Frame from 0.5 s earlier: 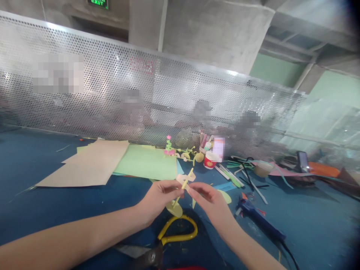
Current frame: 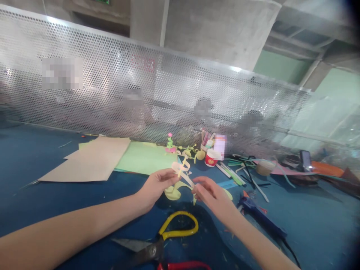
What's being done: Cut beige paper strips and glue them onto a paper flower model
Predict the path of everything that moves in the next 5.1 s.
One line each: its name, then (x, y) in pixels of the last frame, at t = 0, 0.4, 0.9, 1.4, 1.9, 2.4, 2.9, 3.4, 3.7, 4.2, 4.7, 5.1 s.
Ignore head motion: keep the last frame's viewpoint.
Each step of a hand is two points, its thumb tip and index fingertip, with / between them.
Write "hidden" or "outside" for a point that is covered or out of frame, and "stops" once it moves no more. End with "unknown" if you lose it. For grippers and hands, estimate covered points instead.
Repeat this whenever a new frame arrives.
yellow paper flower stem with round base: (178, 178) (183, 183) (187, 185) (186, 186) (180, 187) stops
beige paper strip: (188, 180) (193, 189) (198, 189) (201, 199) (203, 200) (200, 199) (188, 178) (190, 179) (189, 179) (190, 178) (191, 177) (193, 178)
blue hot glue gun: (259, 214) (259, 214) (259, 214) (261, 214) (264, 206) (231, 196) (215, 194) (219, 193) (219, 192) (220, 191) (222, 191) (230, 192)
left hand: (180, 179)/(179, 174) (185, 185)/(186, 181) (188, 187)/(192, 186) (187, 185)/(192, 187) (182, 187)/(183, 188) (183, 183)/(184, 182) (182, 182)/(184, 181) (183, 183)/(186, 182) stops
right hand: (196, 185)/(193, 183) (197, 185)/(190, 184) (195, 188)/(192, 184) (261, 218)/(267, 218) (262, 210)/(265, 207) (228, 208)/(225, 221) (216, 207)/(221, 223) (218, 204)/(223, 224) (217, 201)/(221, 222) (218, 201)/(219, 218) (221, 200)/(222, 219) (228, 200)/(227, 220)

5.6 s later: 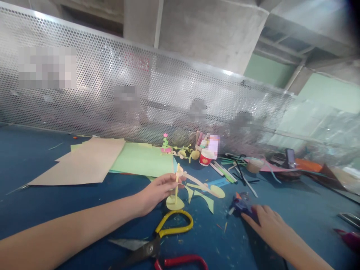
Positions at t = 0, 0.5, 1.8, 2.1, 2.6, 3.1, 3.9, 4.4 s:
yellow paper flower stem with round base: (177, 185) (178, 183) (182, 187) (182, 186) (184, 190) (182, 194) (175, 189) (176, 185)
beige paper strip: (192, 178) (190, 178) (190, 176) (187, 174) (188, 179) (183, 181) (180, 181) (183, 182)
left hand: (180, 182)/(184, 181) (181, 182)/(184, 181) (184, 187)/(184, 177) (184, 187)/(185, 177) (182, 181)/(185, 167) (179, 183)/(182, 176) (183, 193)/(183, 182) (183, 191)/(180, 179)
right hand: (245, 215)/(247, 212) (193, 178)/(188, 178) (189, 183)/(187, 179) (189, 182)/(186, 179) (187, 183)/(184, 181) (182, 184)/(179, 185) (184, 185)/(183, 188) (188, 186)/(186, 186)

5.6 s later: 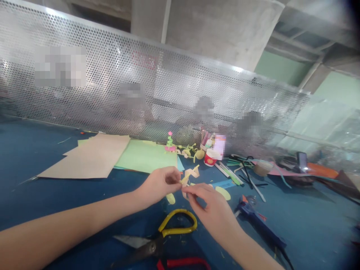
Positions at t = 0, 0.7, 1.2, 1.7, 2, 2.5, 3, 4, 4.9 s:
yellow paper flower stem with round base: (183, 182) (190, 190) (189, 182) (182, 172) (186, 175) (190, 176) (187, 171) (187, 173) (185, 169)
beige paper strip: (190, 175) (189, 208) (201, 181) (202, 175) (210, 175) (211, 176) (195, 165) (197, 163) (198, 171)
left hand: (183, 186)/(181, 183) (185, 194)/(183, 186) (186, 189)/(182, 172) (184, 177)/(186, 166) (187, 180)/(189, 166) (190, 182)/(194, 170) (188, 175)/(192, 169) (188, 175)/(192, 173) (185, 169)/(189, 169)
right hand: (191, 195)/(182, 193) (188, 183)/(186, 182) (188, 174)/(189, 174) (195, 177)/(194, 175) (198, 174)/(196, 173) (196, 175)/(193, 172) (197, 172)/(192, 170) (196, 171)/(194, 173) (234, 156)/(225, 160)

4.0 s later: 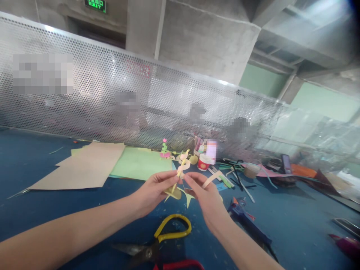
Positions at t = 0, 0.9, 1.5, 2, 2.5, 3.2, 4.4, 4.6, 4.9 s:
beige paper strip: (186, 168) (187, 175) (190, 180) (192, 187) (194, 190) (184, 183) (184, 172) (184, 172) (184, 183)
blue hot glue gun: (247, 220) (247, 220) (247, 220) (247, 216) (263, 191) (214, 200) (214, 202) (215, 202) (245, 194)
left hand: (179, 178)/(183, 177) (177, 174)/(180, 173) (181, 178)/(185, 182) (180, 180)/(182, 181) (182, 182)/(185, 185) (179, 182)/(183, 184) (178, 182)/(183, 184) (178, 181)/(182, 185) (176, 179)/(180, 183)
right hand: (186, 176)/(185, 177) (214, 161)/(209, 165) (202, 160)/(197, 162) (248, 222)/(251, 218) (257, 205)/(248, 213) (213, 217)/(211, 224) (209, 217)/(217, 239) (211, 220)/(222, 243) (237, 208)/(236, 208)

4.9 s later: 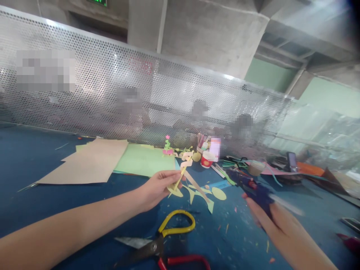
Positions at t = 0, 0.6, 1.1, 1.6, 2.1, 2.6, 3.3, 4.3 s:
yellow paper flower stem with round base: (181, 176) (188, 178) (188, 178) (190, 179) (191, 181) (186, 183) (187, 183) (186, 189)
beige paper strip: (190, 178) (196, 182) (199, 184) (200, 186) (193, 172) (186, 172) (195, 190) (185, 196)
blue hot glue gun: (254, 191) (255, 206) (256, 221) stops
left hand: (182, 175)/(186, 179) (188, 178)/(193, 184) (189, 180)/(194, 179) (189, 181)/(193, 178) (190, 182)/(194, 184) (188, 187)/(190, 185) (187, 187)/(187, 186) (185, 195)/(184, 190)
right hand: (245, 204)/(243, 205) (208, 181)/(204, 175) (196, 178)/(193, 177) (197, 179)/(193, 176) (193, 178)/(193, 181) (191, 180)/(189, 182) (202, 198)/(203, 189) (188, 202)/(185, 203)

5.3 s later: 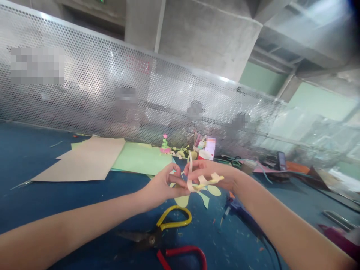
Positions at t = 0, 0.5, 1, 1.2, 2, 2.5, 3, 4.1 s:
yellow paper flower stem with round base: (194, 186) (195, 175) (191, 172) (192, 171) (190, 172) (186, 208) (200, 208) (209, 197)
beige paper strip: (190, 178) (198, 165) (195, 165) (197, 168) (195, 178) (197, 192) (199, 209) (206, 194)
left hand: (190, 193)/(179, 178) (190, 183)/(190, 167) (189, 177)/(192, 167) (190, 176)/(194, 171) (188, 176)/(190, 175) (198, 204)/(197, 189) (196, 216)/(197, 191) (200, 215)/(191, 179)
right hand: (189, 178)/(186, 175) (191, 166)/(192, 169) (198, 170)/(195, 172) (197, 171)/(195, 172) (209, 200)/(196, 195) (200, 204)/(201, 214) (198, 202)/(195, 206) (195, 186)/(190, 177)

